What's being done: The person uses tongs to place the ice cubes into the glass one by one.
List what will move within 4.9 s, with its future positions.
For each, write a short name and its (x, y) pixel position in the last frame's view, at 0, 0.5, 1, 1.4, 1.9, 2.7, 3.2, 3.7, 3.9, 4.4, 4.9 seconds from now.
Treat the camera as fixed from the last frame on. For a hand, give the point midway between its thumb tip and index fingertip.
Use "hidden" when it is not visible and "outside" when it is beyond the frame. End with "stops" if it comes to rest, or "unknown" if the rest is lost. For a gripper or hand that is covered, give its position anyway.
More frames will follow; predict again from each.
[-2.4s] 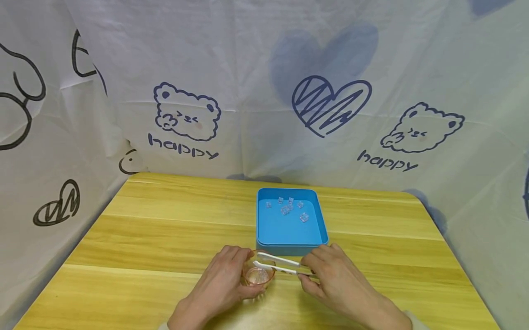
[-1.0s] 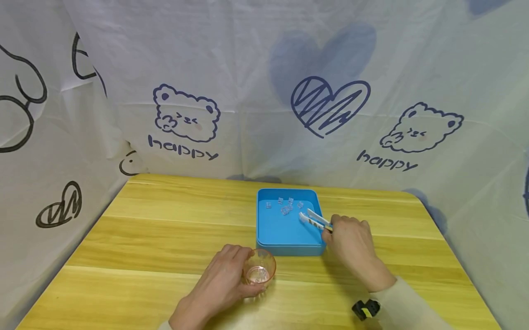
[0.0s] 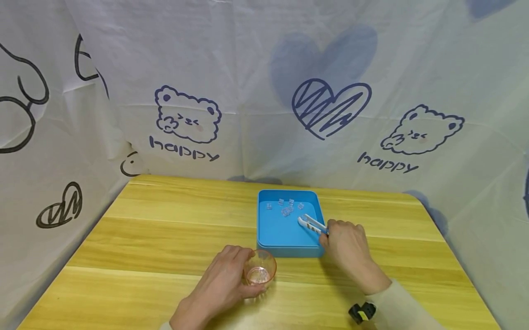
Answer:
white tongs: (314, 225) (314, 224) (314, 224) (315, 222) (311, 224) (307, 222) (308, 226) (295, 244) (288, 254) (289, 254) (287, 264)
clear ice cube: (303, 219) (302, 219) (301, 218) (297, 216) (297, 216) (294, 215) (291, 216) (273, 235) (263, 246) (262, 246) (260, 256)
right hand: (323, 233) (324, 234) (323, 234) (323, 232) (320, 231) (316, 231) (319, 235) (308, 252) (301, 260) (300, 261) (300, 268)

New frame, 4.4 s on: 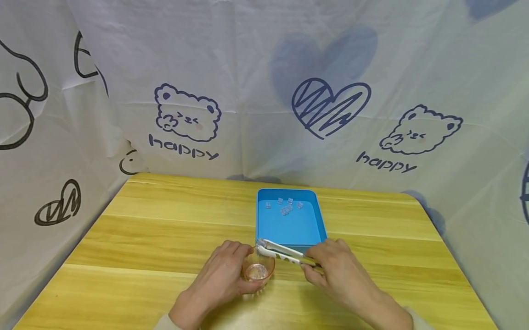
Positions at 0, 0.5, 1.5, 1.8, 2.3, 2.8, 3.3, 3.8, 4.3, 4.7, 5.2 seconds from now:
white tongs: (288, 253) (286, 262) (286, 260) (285, 262) (287, 252) (300, 221) (302, 213) (296, 213) stops
clear ice cube: (261, 245) (259, 255) (258, 254) (257, 270) hidden hidden hidden hidden hidden hidden hidden
right hand: (299, 260) (298, 266) (298, 265) (298, 264) (301, 256) (310, 229) (311, 222) (305, 220) stops

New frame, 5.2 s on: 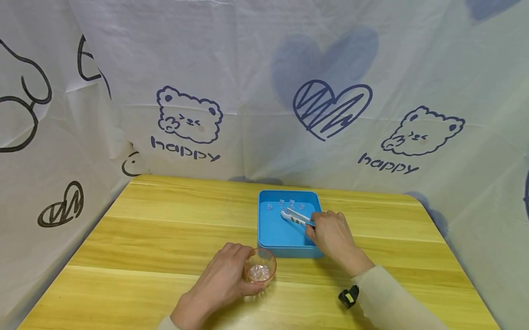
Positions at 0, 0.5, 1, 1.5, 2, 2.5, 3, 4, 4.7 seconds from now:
white tongs: (299, 217) (302, 220) (302, 224) (290, 248) (285, 261) (286, 262) (286, 263) (286, 263) (296, 233)
clear ice cube: (285, 212) (286, 213) (284, 215) (265, 238) (258, 254) (259, 256) (258, 256) (257, 269) hidden
right hand: (308, 224) (312, 228) (313, 233) (304, 255) (298, 265) (299, 265) (298, 266) (297, 266) (307, 239)

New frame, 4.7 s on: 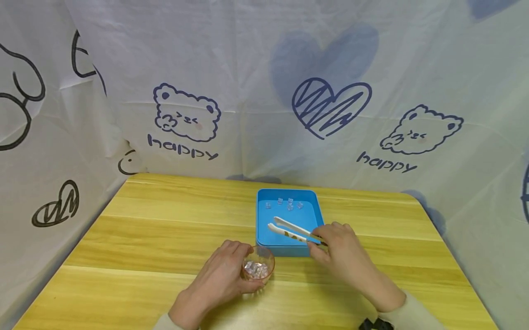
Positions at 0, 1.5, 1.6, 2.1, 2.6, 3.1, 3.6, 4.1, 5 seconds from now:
white tongs: (295, 232) (302, 211) (302, 211) (303, 212) (305, 213) (306, 213) (306, 213) (305, 214) (302, 221)
right hand: (306, 239) (309, 219) (309, 219) (310, 220) (312, 219) (314, 221) (314, 222) (313, 222) (311, 229)

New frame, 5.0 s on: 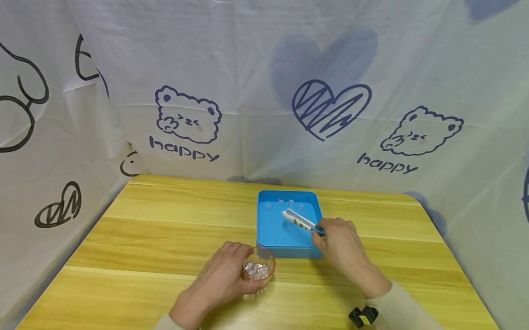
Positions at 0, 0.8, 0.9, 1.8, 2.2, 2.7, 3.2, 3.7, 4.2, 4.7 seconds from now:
white tongs: (303, 222) (292, 236) (288, 239) (282, 257) (283, 257) (283, 257) (284, 255) (299, 224) (313, 208) (312, 210)
clear ice cube: (285, 212) (270, 225) (265, 230) (256, 252) (257, 267) hidden hidden hidden hidden hidden
right hand: (312, 230) (303, 242) (301, 246) (297, 261) (297, 260) (296, 260) (298, 258) (309, 230) (319, 215) (320, 219)

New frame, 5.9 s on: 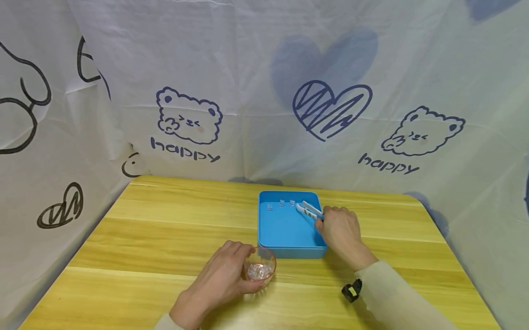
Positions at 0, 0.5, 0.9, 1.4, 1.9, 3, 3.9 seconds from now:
white tongs: (311, 211) (312, 213) (312, 214) (312, 217) (313, 218) (310, 221) (286, 251)
clear ice cube: (301, 206) (301, 207) (301, 209) (301, 212) (302, 213) (293, 212) (262, 242)
right hand: (318, 218) (319, 220) (320, 222) (321, 225) (321, 226) (321, 231) (300, 258)

